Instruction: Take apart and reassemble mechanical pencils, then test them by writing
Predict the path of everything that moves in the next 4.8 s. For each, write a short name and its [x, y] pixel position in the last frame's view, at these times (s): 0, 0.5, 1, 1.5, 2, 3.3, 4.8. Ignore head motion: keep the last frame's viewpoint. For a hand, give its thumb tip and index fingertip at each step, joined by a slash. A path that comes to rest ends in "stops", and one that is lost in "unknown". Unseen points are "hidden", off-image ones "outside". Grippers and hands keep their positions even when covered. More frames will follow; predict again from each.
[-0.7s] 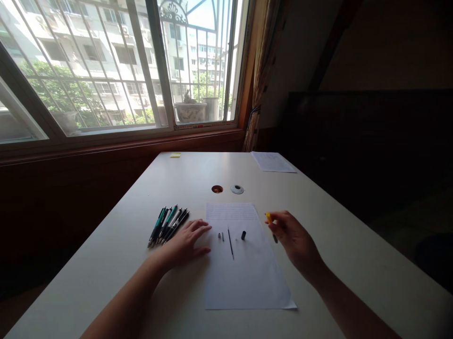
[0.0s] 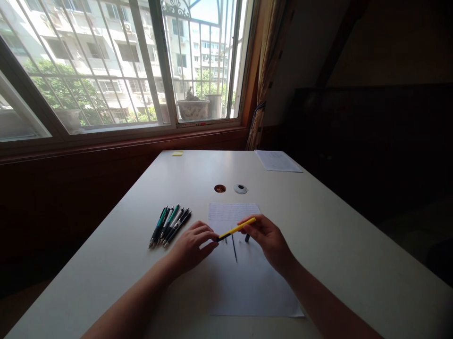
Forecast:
yellow pencil barrel: [236, 230] [227, 220] [223, 215] [227, 223] [229, 224] [222, 233] [212, 235]
black grip sleeve: [248, 237] [248, 237] [247, 236] [252, 214] [250, 216] [236, 230] [223, 230]
left hand: [217, 244]/[220, 239] [208, 231]/[209, 232] [205, 228]/[206, 230] [207, 231]/[208, 232] [207, 233]/[209, 233] [212, 243]/[220, 232] [212, 237]/[218, 230]
right hand: [248, 227]/[245, 224] [248, 229]/[245, 220] [250, 235]/[243, 227] [260, 214]/[259, 208] [259, 215]/[257, 210] [244, 231]/[243, 228] [243, 240]/[240, 241]

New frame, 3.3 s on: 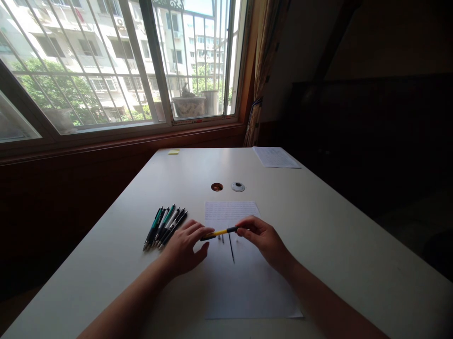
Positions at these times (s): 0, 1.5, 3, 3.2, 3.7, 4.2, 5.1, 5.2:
yellow pencil barrel: [218, 234] [208, 235] [210, 239] stops
black grip sleeve: [232, 230] [219, 230] [222, 236] stops
tiny connector ring: [238, 242] [238, 242] [231, 236] [231, 237] [231, 238] [231, 237] [229, 233] [229, 233]
right hand: [240, 231]/[239, 228] [240, 240]/[237, 240] [238, 240]/[235, 239] [238, 240]/[235, 240] [238, 240]/[233, 237] [237, 241]/[233, 234] [240, 238]/[234, 236] [240, 238]/[234, 237]

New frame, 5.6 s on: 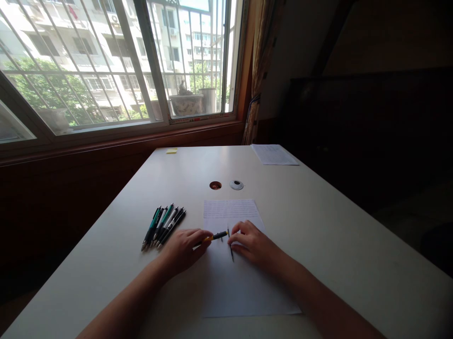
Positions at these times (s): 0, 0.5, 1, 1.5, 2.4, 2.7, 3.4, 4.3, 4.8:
thin dark refill tube: [231, 245] [233, 250] [234, 254] [234, 253] [233, 243] [237, 234] [243, 223] [237, 223] [228, 230]
right hand: [235, 246]/[229, 245] [234, 253]/[233, 252] [232, 254]/[232, 254] [233, 253]/[232, 253] [234, 246]/[230, 247] [238, 237]/[235, 237] [250, 222]/[249, 221] [246, 224]/[244, 222] [239, 231]/[238, 223]

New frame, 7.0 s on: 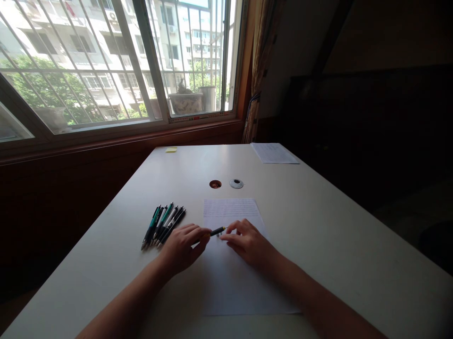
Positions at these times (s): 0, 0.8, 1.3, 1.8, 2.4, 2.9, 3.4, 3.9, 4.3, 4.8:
black grip sleeve: [217, 231] [217, 232] [216, 232] [217, 232] [217, 233] [218, 234] [219, 234] [220, 236] [217, 232] [221, 239]
small metal spring: [221, 236] [230, 236] [232, 234] [235, 225] [230, 229] [229, 232] [229, 233] [229, 235] [226, 229] hidden
left hand: [207, 238]/[212, 234] [206, 239]/[212, 235] [206, 238]/[211, 235] [206, 238]/[212, 235] [207, 239]/[212, 236] [207, 240]/[213, 237] [208, 240]/[214, 237] [209, 242]/[215, 238] [207, 239]/[211, 236] [211, 245]/[218, 241]
right hand: [230, 242]/[221, 238] [233, 237]/[230, 240] [236, 234]/[233, 238] [238, 227]/[235, 225] [238, 228]/[238, 227] [235, 232]/[235, 230] [233, 234]/[233, 230] [232, 237]/[230, 235] [232, 236]/[230, 235] [232, 240]/[228, 237]

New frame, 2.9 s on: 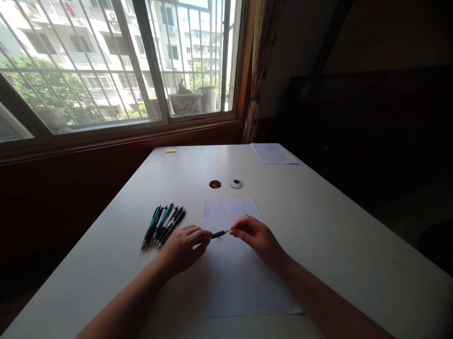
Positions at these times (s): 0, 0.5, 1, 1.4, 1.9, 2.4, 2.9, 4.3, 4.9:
silver cone tip: [218, 236] [218, 236] [218, 236] [218, 236] [218, 236] [229, 238] [229, 232] [230, 235] [230, 236]
right hand: [235, 232]/[235, 230] [233, 234]/[233, 230] [232, 237]/[230, 235] [232, 237]/[230, 235] [232, 240]/[228, 237] [227, 245]/[225, 243] [230, 238]/[229, 236] stops

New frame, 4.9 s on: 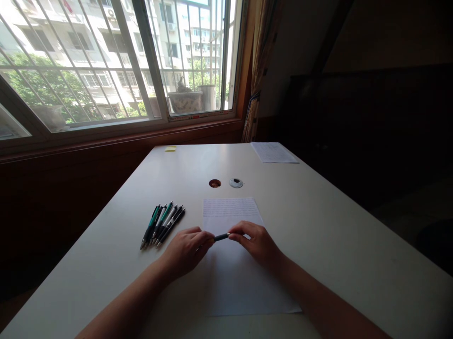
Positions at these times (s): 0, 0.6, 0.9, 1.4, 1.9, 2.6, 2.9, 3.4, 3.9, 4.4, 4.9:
right hand: [231, 236]/[230, 236] [232, 238]/[230, 235] [232, 237]/[230, 235] [233, 237]/[230, 235] [233, 237]/[231, 235] [234, 240]/[232, 238] [234, 239]/[232, 238] [234, 239]/[232, 239] [234, 239]/[240, 249] [234, 241]/[229, 232] [235, 237]/[233, 239]

